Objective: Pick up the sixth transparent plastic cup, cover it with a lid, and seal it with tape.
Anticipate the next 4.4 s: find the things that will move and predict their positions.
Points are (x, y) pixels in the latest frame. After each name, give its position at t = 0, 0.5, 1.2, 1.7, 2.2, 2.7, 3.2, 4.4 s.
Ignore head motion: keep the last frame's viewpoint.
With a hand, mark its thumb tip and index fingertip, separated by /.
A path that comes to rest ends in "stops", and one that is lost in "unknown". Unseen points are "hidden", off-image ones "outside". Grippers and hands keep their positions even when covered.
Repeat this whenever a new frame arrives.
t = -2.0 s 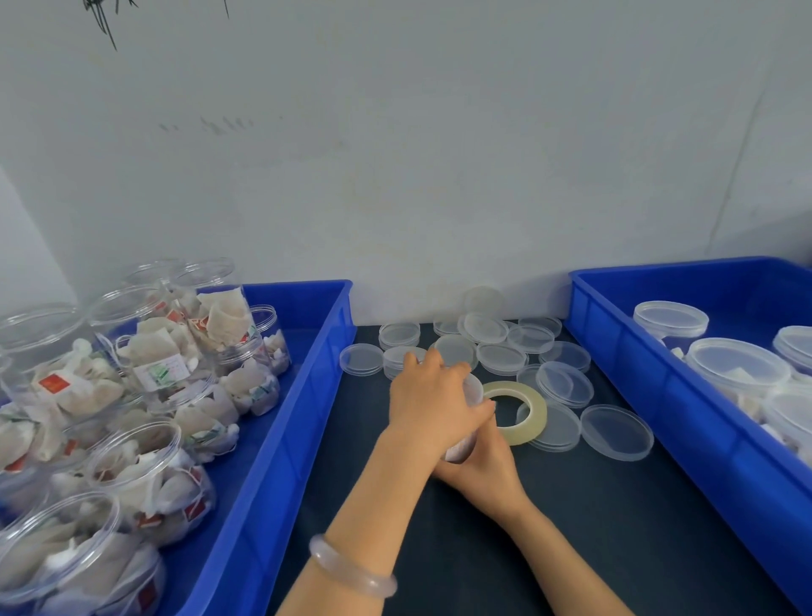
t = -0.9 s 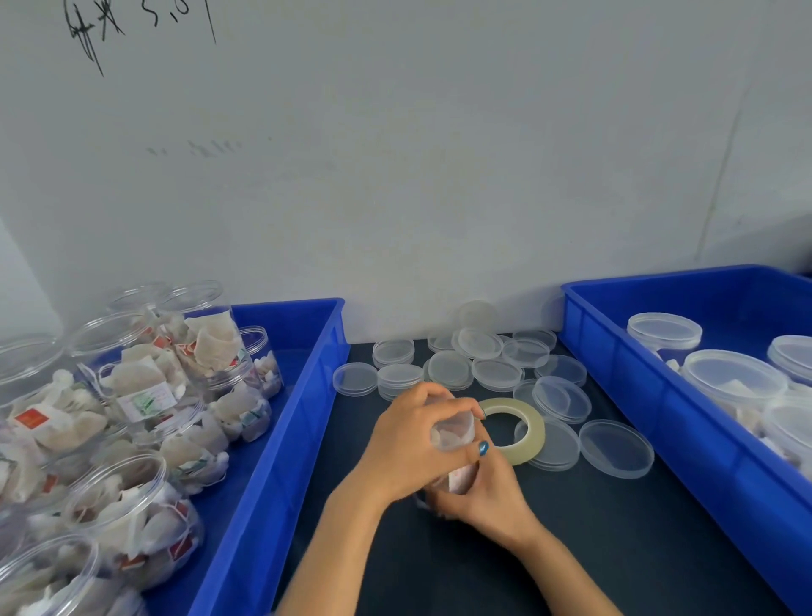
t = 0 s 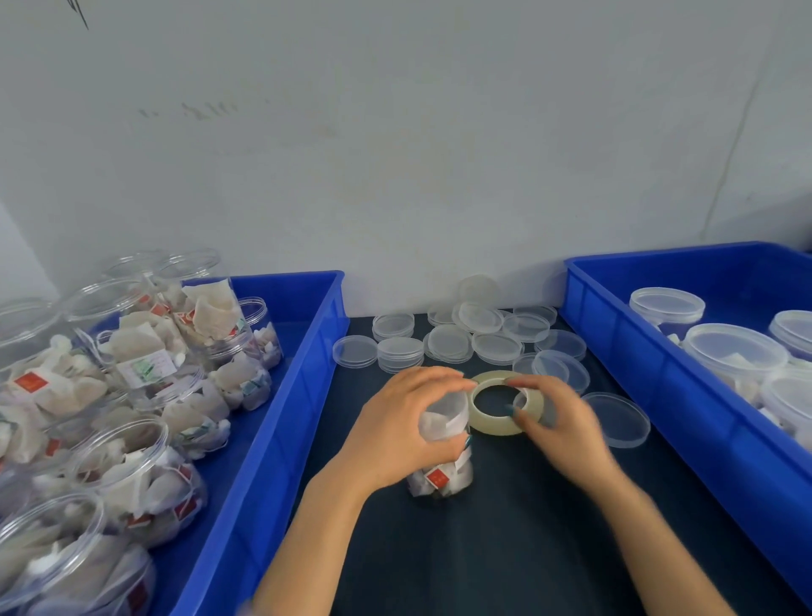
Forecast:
clear plastic cup of tea bags: (441, 455) (441, 454) (432, 448) (432, 448) (432, 448) (432, 448) (432, 448) (445, 472)
yellowish tape roll: (505, 401) (499, 391) (490, 368) (496, 376) (549, 387) (539, 395) (515, 386) (506, 393)
left hand: (466, 440)/(478, 381) (477, 447)/(471, 376) (493, 375)/(496, 363) (458, 356)/(448, 363) (365, 433)/(370, 436) (367, 430)/(364, 433) (381, 397)/(376, 398) (465, 437)/(433, 386)
right hand: (509, 413)/(508, 379) (514, 395)/(508, 400) (484, 413)/(474, 360) (493, 406)/(489, 342) (504, 407)/(542, 418) (491, 416)/(533, 429) (475, 405)/(511, 417) (494, 408)/(504, 412)

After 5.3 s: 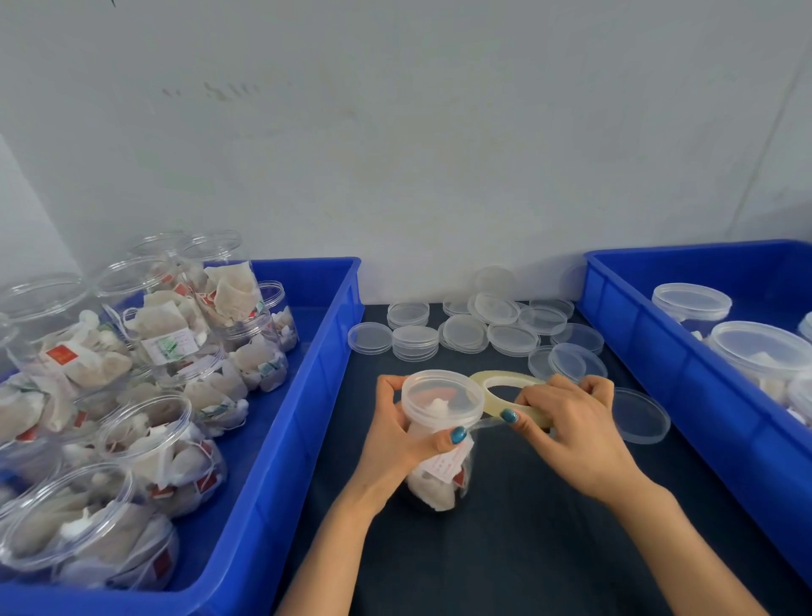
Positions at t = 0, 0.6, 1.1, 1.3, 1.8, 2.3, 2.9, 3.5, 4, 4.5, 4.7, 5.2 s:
clear plastic cup of tea bags: (440, 452) (443, 471) (442, 465) (444, 472) (448, 465) (464, 455) (451, 457) (454, 451) (449, 448) (429, 461) (442, 445) (459, 450)
translucent round lid: (443, 396) (443, 395) (459, 395) (453, 399) (449, 400) (463, 409) (454, 400) (459, 402) (453, 393) (439, 409) (449, 398) (452, 397)
yellowish tape roll: (511, 398) (506, 394) (512, 411) (511, 407) (525, 394) (515, 388) (513, 379) (517, 362) (517, 348) (598, 315) (503, 361) (496, 425)
left hand: (465, 444)/(421, 391) (442, 430)/(447, 401) (444, 401)/(428, 362) (488, 432)/(445, 367) (479, 432)/(441, 375) (481, 452)/(466, 374) (495, 433)/(458, 373) (490, 415)/(473, 365) (481, 405)/(460, 368) (471, 431)/(457, 390) (480, 417)/(463, 381) (482, 394)/(463, 377)
right hand: (509, 405)/(522, 424) (493, 396)/(520, 418) (490, 421)/(511, 424) (486, 424)/(505, 422) (514, 412)/(525, 428) (498, 424)/(506, 426) (497, 416)/(499, 414) (505, 388)/(510, 400) (494, 364)/(512, 383) (573, 331)/(571, 347) (488, 381)/(504, 396) (473, 471)/(458, 415)

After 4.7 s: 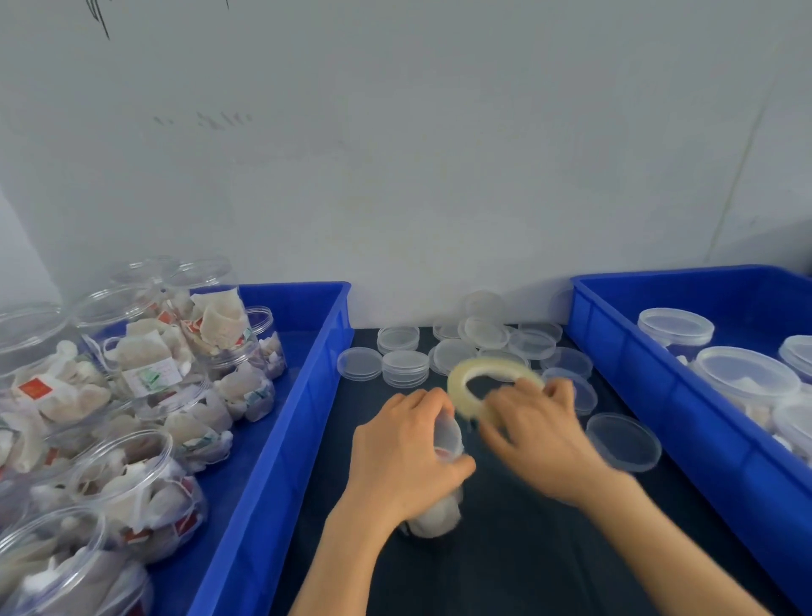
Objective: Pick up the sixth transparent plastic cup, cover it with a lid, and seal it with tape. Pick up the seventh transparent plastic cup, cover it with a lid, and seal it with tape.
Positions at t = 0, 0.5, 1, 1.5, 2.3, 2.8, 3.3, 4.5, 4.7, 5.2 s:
clear plastic cup of tea bags: (435, 490) (450, 496) (489, 391) (760, 281) hidden hidden hidden (736, 343) stops
translucent round lid: (441, 432) (451, 433) (511, 351) (778, 252) hidden hidden hidden (743, 329) stops
yellowish tape roll: (495, 390) (490, 456) stops
clear plastic cup of tea bags: (216, 311) (216, 311) (216, 311) (216, 311) (216, 311) (195, 301) (217, 308) (406, 442) (406, 439) (406, 446)
left hand: (472, 450)/(454, 411) (474, 426)/(454, 408) (391, 409)/(407, 404) (418, 465)/(428, 459) (426, 475)/(435, 468) (253, 296)/(249, 248) (208, 297)/(195, 273) (435, 491)/(436, 459) (431, 468)/(421, 437) (442, 464)/(389, 394)
right hand: (480, 411)/(496, 426) (466, 505)/(450, 446) (458, 400)/(488, 321) (714, 284)/outside (650, 313)/(678, 299) (288, 347)/(279, 299) (238, 341)/(224, 274) (393, 493)/(420, 425) (396, 486)/(419, 415) (555, 492)/(558, 422)

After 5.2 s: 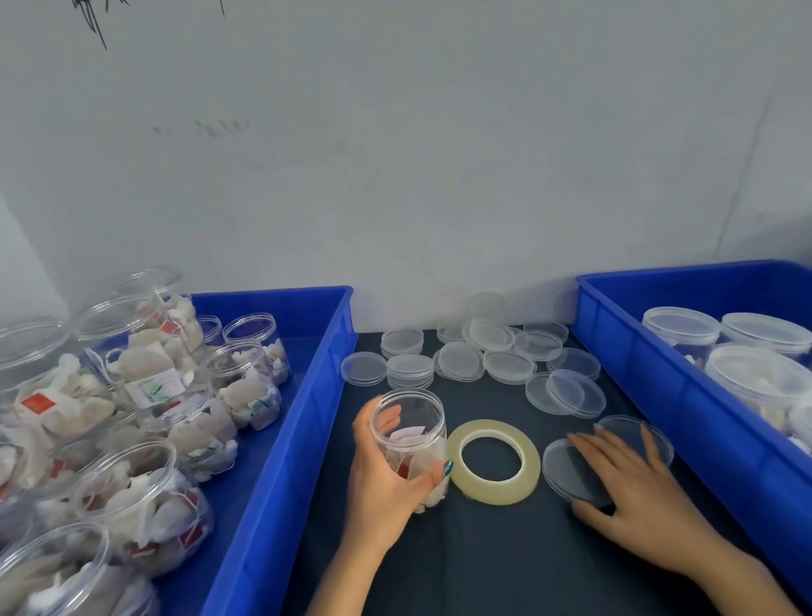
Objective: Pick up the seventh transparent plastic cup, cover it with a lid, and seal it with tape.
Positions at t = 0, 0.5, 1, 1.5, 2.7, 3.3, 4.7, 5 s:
yellowish tape roll: (492, 461) (492, 461) (492, 461) (492, 461) (486, 465) (525, 434) (553, 429) (533, 450)
clear plastic cup of tea bags: (412, 451) (417, 459) (413, 462) (413, 443) (415, 442) (434, 440) (428, 436) (428, 436)
translucent round lid: (580, 471) (415, 388) (407, 418) (423, 402) (411, 403) (430, 401) stops
left hand: (449, 471)/(393, 400) (457, 470)/(395, 397) (450, 474)/(402, 419) (454, 463)/(393, 403) (457, 460)/(397, 422) (460, 443)/(407, 389) (525, 436)/(497, 403) (499, 444)/(501, 431)
right hand: (565, 497)/(567, 424) (404, 428)/(390, 369) (390, 452)/(369, 408) (410, 394)/(406, 370) (459, 469)/(463, 419) (529, 464)/(530, 463) (536, 477)/(537, 453) (529, 472)/(545, 451)

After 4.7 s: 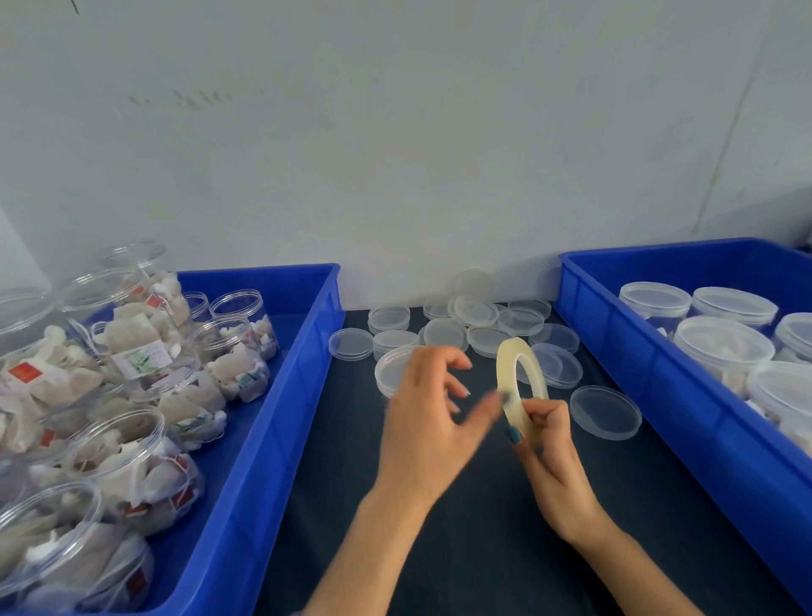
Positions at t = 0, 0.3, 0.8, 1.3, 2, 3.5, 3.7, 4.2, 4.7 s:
yellowish tape roll: (523, 390) (503, 408) (493, 432) (495, 407) (503, 400) (504, 399) (506, 398) (505, 395) (501, 432)
left hand: (498, 399)/(473, 369) (476, 409)/(478, 397) (465, 427)/(474, 392) (471, 392)/(469, 385) (479, 387)/(475, 381) (480, 383)/(466, 381) (470, 381)/(464, 379) (484, 394)/(473, 381) (479, 433)/(468, 398)
right hand: (511, 440)/(512, 416) (503, 433)/(519, 414) (509, 426)/(503, 453) (520, 437)/(496, 431) (515, 434)/(495, 425) (513, 433)/(494, 424) (515, 432)/(499, 423) (503, 443)/(497, 415) (529, 412)/(520, 455)

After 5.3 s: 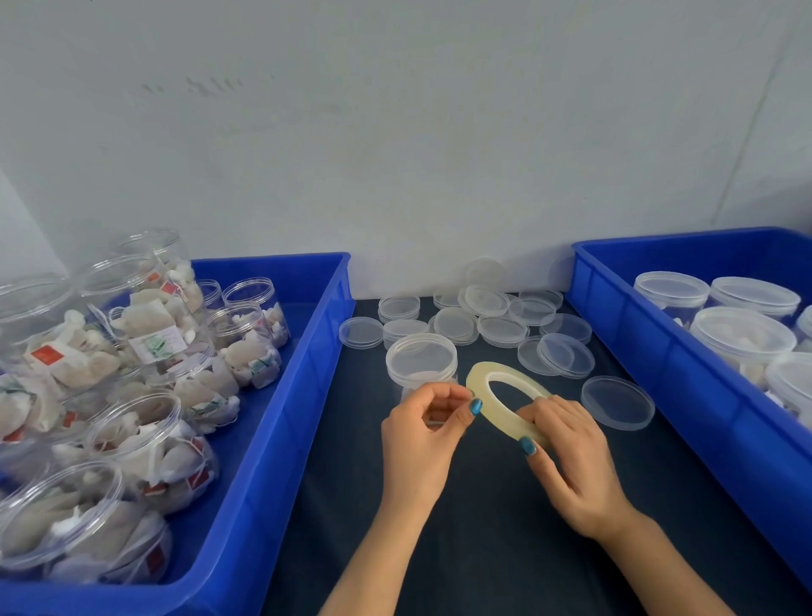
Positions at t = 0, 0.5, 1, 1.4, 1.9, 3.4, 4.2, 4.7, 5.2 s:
yellowish tape roll: (511, 403) (529, 388) (527, 339) (507, 323) (503, 324) (494, 372) (505, 374) (510, 376) (496, 381)
clear plastic cup of tea bags: (421, 387) (421, 387) (421, 387) (421, 387) (427, 379) (439, 417) (427, 431) (448, 431) (441, 425)
translucent round lid: (421, 357) (421, 357) (421, 357) (421, 357) (426, 351) (440, 361) (437, 368) (455, 367) (439, 371)
left hand: (481, 403)/(468, 390) (440, 421)/(440, 423) (368, 394)/(368, 399) (383, 366)/(383, 356) (445, 376)/(411, 339) (428, 365)/(418, 338) (437, 407)/(434, 371) (440, 394)/(435, 369) (486, 405)/(430, 346)
right hand: (524, 430)/(515, 433) (505, 407)/(524, 412) (483, 366)/(515, 373) (472, 349)/(500, 351) (475, 350)/(496, 351) (463, 375)/(454, 349) (499, 372)/(476, 354) (486, 378)/(464, 357) (487, 382)/(466, 344)

